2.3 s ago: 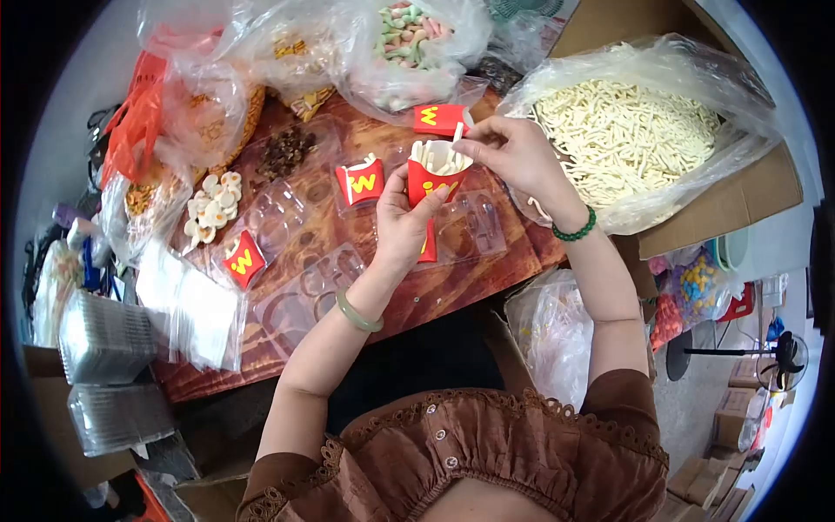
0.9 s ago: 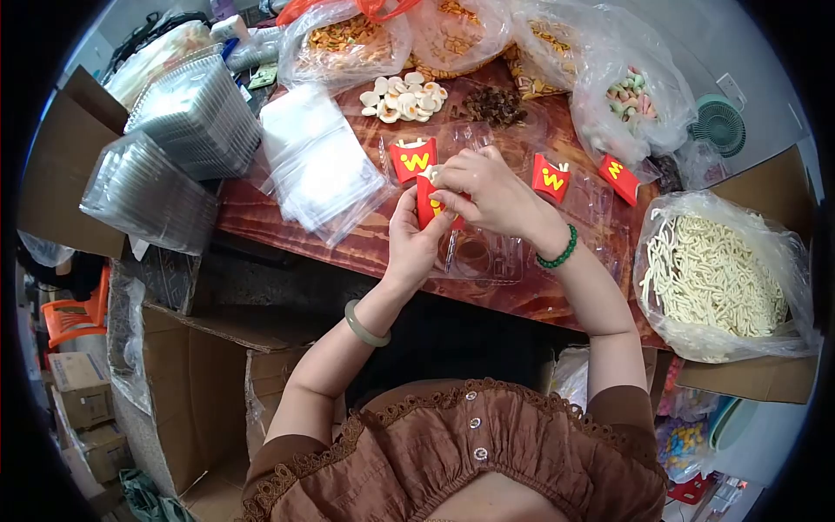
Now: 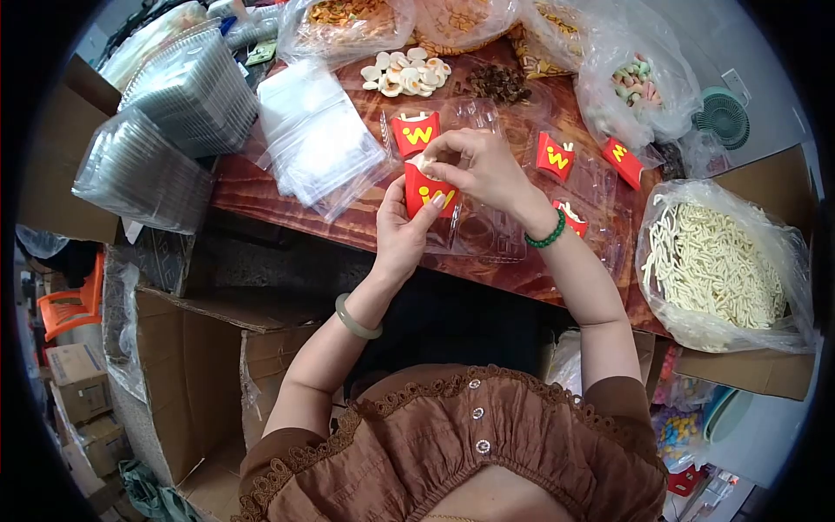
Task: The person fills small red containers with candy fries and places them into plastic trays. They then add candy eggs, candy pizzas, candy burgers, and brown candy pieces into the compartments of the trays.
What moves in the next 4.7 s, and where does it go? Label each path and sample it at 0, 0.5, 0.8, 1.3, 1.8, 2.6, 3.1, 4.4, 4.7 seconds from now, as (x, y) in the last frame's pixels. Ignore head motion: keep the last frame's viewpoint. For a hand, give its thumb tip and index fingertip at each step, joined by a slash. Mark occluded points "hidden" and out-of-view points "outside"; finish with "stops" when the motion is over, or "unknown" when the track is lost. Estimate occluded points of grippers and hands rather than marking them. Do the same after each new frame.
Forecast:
red carton of candy fries: (429, 191) (429, 220) (447, 210) (409, 212) (439, 208) stops
handful of candy eggs: hidden hidden hidden hidden hidden (390, 52) (386, 48) (421, 115) (449, 159)
candy fried egg: hidden hidden hidden hidden hidden (438, 63) (444, 103) (456, 112) (456, 112)
candy fried egg: hidden hidden hidden hidden hidden hidden hidden (475, 135) (479, 187)
left hand: (439, 196)/(427, 173) (438, 251)/(403, 181) (456, 237)/(429, 172) (425, 243)/(372, 191) (440, 228)/(418, 176) (394, 55)/(393, 47) (379, 51)/(394, 42) (422, 117)/(419, 103) (449, 163)/(443, 146)
right hand: (432, 162)/(427, 155) (425, 209)/(430, 201) (429, 197)/(430, 188) (400, 198)/(403, 183) (464, 172)/(461, 163) (442, 65)/(440, 61) (447, 101)/(446, 95) (480, 133)/(478, 129) (482, 181)/(486, 174)

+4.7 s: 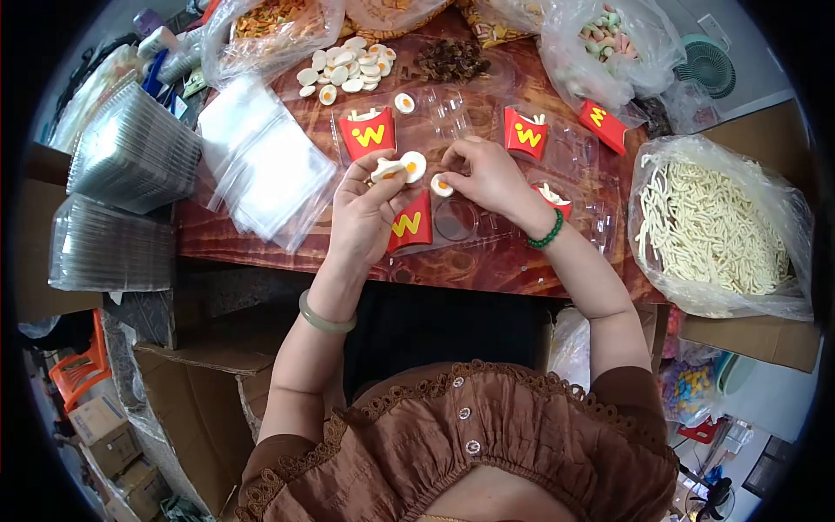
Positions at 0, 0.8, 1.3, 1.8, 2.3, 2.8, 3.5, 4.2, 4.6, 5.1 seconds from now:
handful of candy eggs: (398, 168) (516, 176) (532, 177) (543, 189) hidden hidden hidden hidden hidden hidden
candy fried egg: hidden hidden hidden (565, 185) (584, 200) (580, 194) stops
handful of candy pizza slices: hidden hidden hidden hidden hidden hidden hidden hidden (255, 31) (323, 104)
left hand: (398, 174)/(390, 153) (516, 168)/(528, 151) (542, 160)/(540, 144) (566, 188)/(556, 145) (565, 245)/(560, 224) (436, 66)/(431, 56) (283, 10)/(278, 9) (261, 15)/(257, 12) (231, 34)/(240, 21) (306, 78)/(323, 70)
right hand: (444, 179)/(448, 170) (572, 121)/(570, 116) (569, 116)/(568, 116) (575, 186)/(572, 183) (592, 203)/(594, 199) (597, 186)/(600, 172) (551, 155)/(547, 139) (539, 186)/(536, 174) (452, 148)/(445, 139) (337, 97)/(341, 84)

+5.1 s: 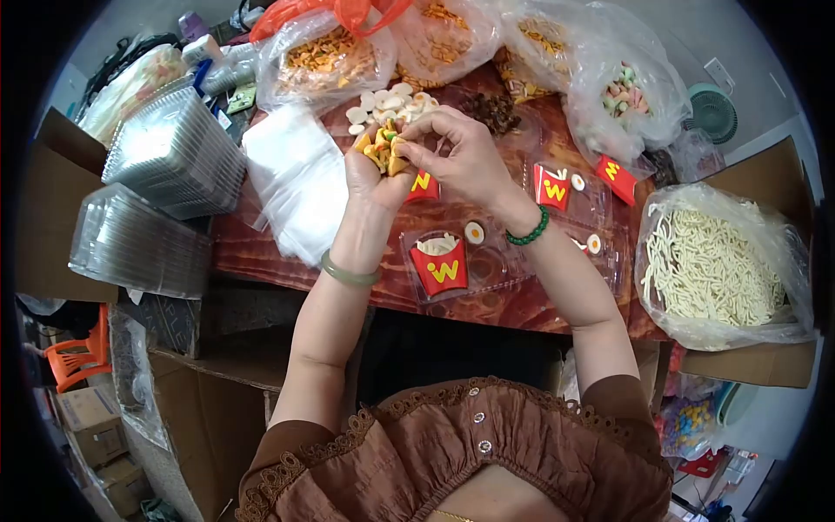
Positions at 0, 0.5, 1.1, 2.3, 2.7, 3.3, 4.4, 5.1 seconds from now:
handful of candy pizza slices: (384, 149) (386, 201) (381, 203) (399, 205) (382, 203) (402, 205) (391, 210) (379, 197)
candy pizza slice: hidden hidden hidden (416, 177) (456, 183) (462, 179) (457, 182) (545, 242)
left hand: (370, 122)/(387, 117) (384, 172)/(399, 173) (381, 176)/(396, 176) (398, 177)/(412, 171) (381, 175)/(400, 169) (402, 176)/(419, 176) (388, 183)/(404, 175) (376, 172)/(403, 165)
right hand: (409, 148)/(411, 136) (469, 178)/(460, 172) (459, 172)/(454, 163) (428, 178)/(431, 172) (471, 190)/(466, 182) (470, 174)/(466, 169) (462, 182)/(464, 171) (556, 245)/(552, 237)

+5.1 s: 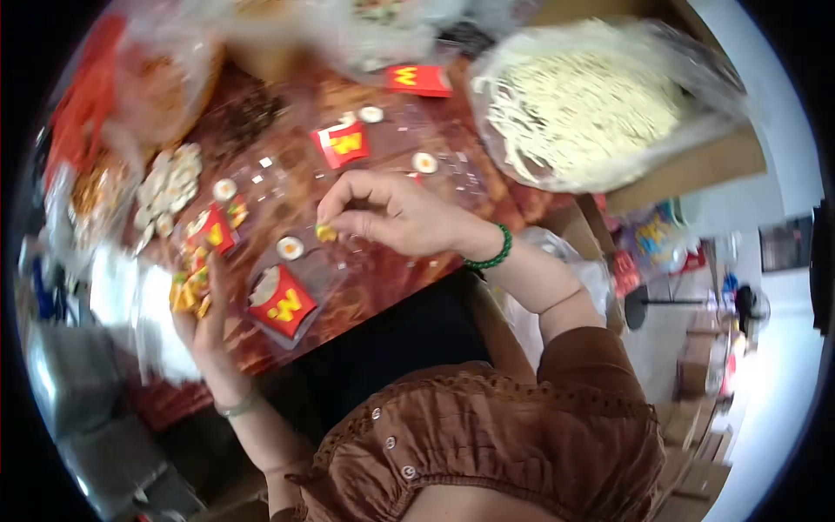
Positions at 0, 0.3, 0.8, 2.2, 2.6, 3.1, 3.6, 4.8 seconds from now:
handful of candy pizza slices: (192, 287) (205, 261) (247, 254) (199, 278) (203, 275) (202, 272) (210, 265) (215, 270)
candy pizza slice: (326, 232) (705, 282) hidden hidden hidden hidden hidden hidden
left hand: (174, 268)/(189, 241) (193, 244)/(218, 211) (221, 239)/(243, 209) (180, 265)/(186, 242) (183, 262)/(192, 237) (183, 258)/(193, 235) (189, 249)/(200, 222) (198, 239)/(215, 229)
right hand: (340, 225)/(331, 220) (692, 281)/(702, 282) (480, 230)/(475, 223) (251, 223)/(241, 222) (217, 225)/(216, 216) (252, 208)/(252, 203) (223, 237)/(224, 228) (233, 186)/(232, 187)

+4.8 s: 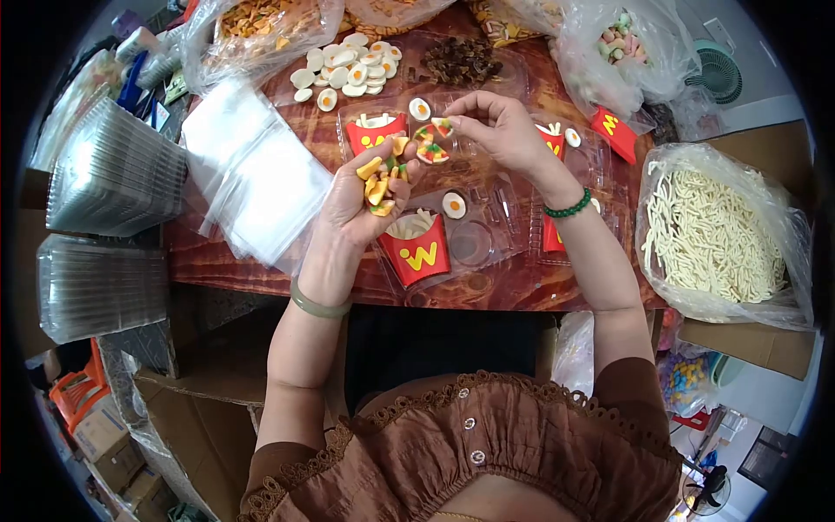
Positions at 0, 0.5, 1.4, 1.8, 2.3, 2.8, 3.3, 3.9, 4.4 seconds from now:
handful of candy pizza slices: (381, 179) (388, 178) (374, 181) (368, 182) (380, 181) (371, 199) (355, 238) (441, 284) (433, 309)
candy pizza slice: hidden hidden hidden hidden hidden hidden hidden (460, 333) (464, 247)
right hand: (454, 117)/(447, 116) (441, 131)/(438, 121) (447, 130)/(438, 121) (447, 137)/(443, 128) (444, 142)/(420, 128) (440, 143)/(415, 136) (420, 183)/(399, 165) (470, 305)/(460, 292) (472, 240)/(474, 229)

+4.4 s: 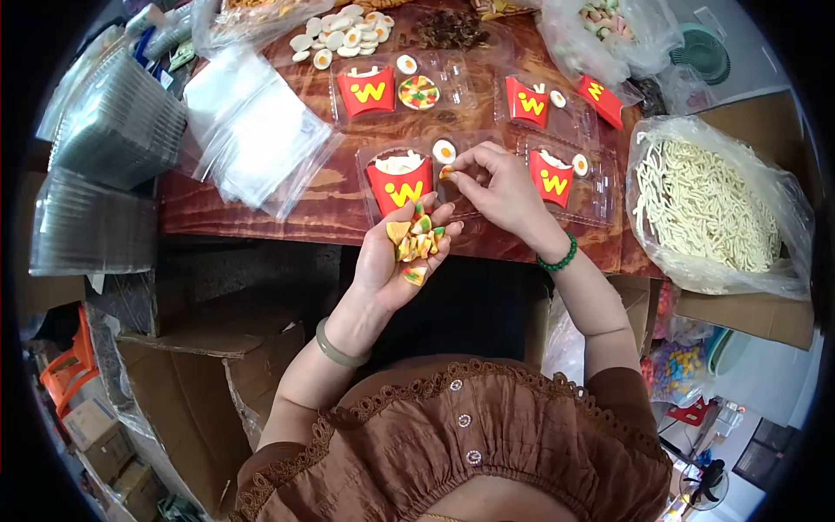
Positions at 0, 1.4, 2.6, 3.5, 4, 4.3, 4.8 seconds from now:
handful of candy pizza slices: (416, 243) (324, 302) (327, 309) (565, 318) (510, 307) (489, 288) (393, 258)
candy pizza slice: hidden hidden hidden (630, 313) (597, 297) (559, 250) (454, 175)
left hand: (407, 202)/(433, 198) (296, 279)/(297, 284) (301, 287)/(312, 282) (587, 291)/(607, 306) (531, 276)/(557, 288) (500, 255)/(522, 258) (386, 220)/(412, 210)
right hand: (456, 175)/(458, 166) (319, 299)/(321, 292) (295, 307)/(288, 295) (622, 325)/(630, 311) (593, 310)/(597, 294) (565, 268)/(564, 244) (455, 164)/(454, 151)

